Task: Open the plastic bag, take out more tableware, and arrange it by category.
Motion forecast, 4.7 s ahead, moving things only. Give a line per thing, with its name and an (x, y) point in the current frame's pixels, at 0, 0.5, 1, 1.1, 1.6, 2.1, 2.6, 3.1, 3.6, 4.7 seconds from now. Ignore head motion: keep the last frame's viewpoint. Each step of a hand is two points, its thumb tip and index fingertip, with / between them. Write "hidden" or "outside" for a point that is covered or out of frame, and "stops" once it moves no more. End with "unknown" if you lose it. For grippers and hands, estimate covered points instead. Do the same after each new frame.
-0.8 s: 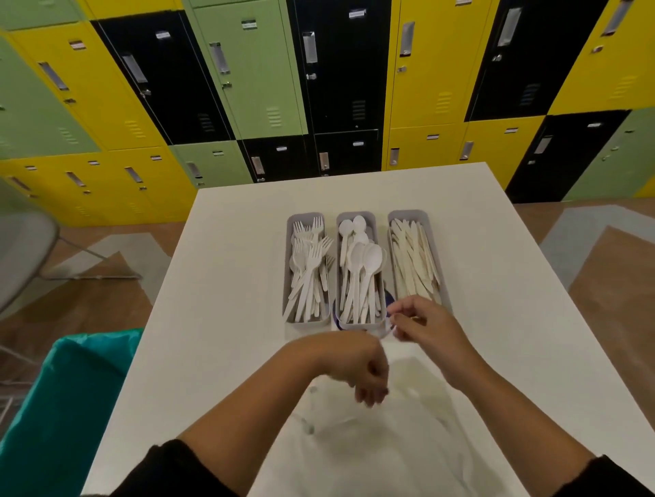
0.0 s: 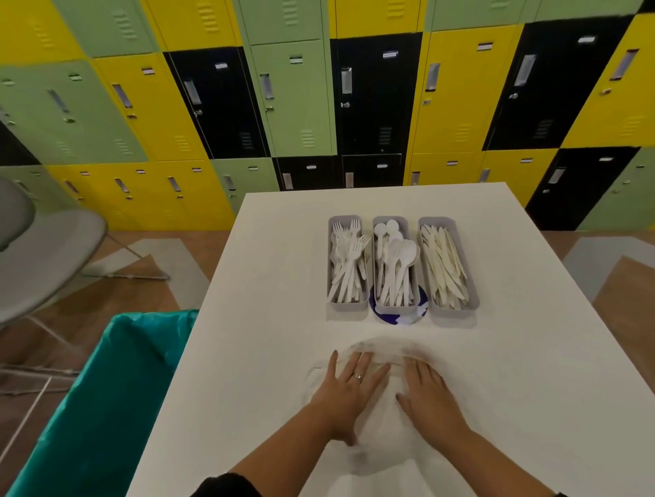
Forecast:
translucent white plastic bag: (381, 402) (372, 403) (368, 408) (369, 408) (379, 381) (379, 381) (379, 381) (379, 381) (379, 381) (359, 393)
bunch of white plastic forks: hidden (369, 379) (371, 408) (376, 406) (449, 300) (446, 290) (410, 269) (359, 255) (354, 259) hidden
left hand: (354, 438)/(386, 360) (355, 432)/(353, 353) (353, 426)/(346, 351) (351, 425)/(344, 353) (386, 339)/(362, 345) (438, 308)/(445, 313) (401, 284)/(417, 289) (356, 261)/(357, 275) (356, 280)/(348, 277) (326, 356)/(334, 335)
right hand: (394, 391)/(405, 346) (416, 421)/(388, 377) (396, 423)/(384, 416) (396, 400)/(385, 404) (435, 290)/(427, 280) (439, 272)/(428, 264) (412, 268)/(393, 265) (362, 253)/(363, 260) (359, 266)/(360, 268) (414, 396)/(370, 357)

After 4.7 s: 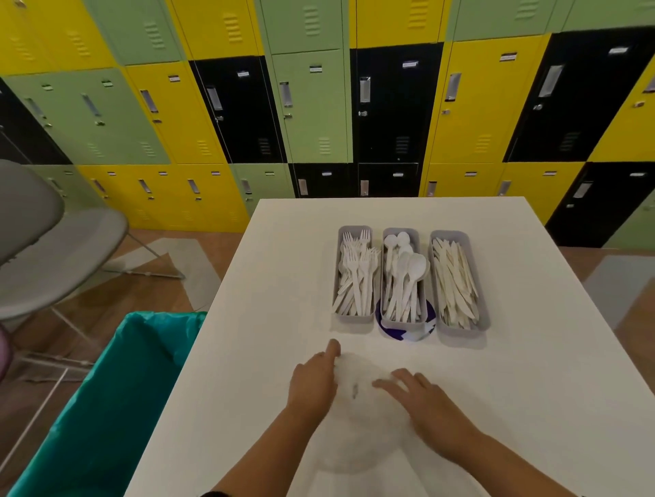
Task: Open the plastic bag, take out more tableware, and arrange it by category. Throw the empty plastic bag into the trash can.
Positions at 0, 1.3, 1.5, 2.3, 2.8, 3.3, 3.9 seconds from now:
translucent white plastic bag: (360, 408) (383, 369) (377, 349) (316, 332) (211, 365) (154, 388) (119, 449)
left hand: (327, 369)/(336, 348) (387, 374)/(388, 377) (384, 354)/(386, 344) (302, 308)/(297, 315) (185, 369)/(171, 378) (130, 400)/(125, 396) (124, 416)/(107, 413)
right hand: (415, 417)/(371, 374) (382, 391)/(376, 340) (385, 358)/(376, 341) (314, 324)/(296, 324) (186, 371)/(199, 351) (133, 396)/(139, 392) (133, 396)/(147, 394)

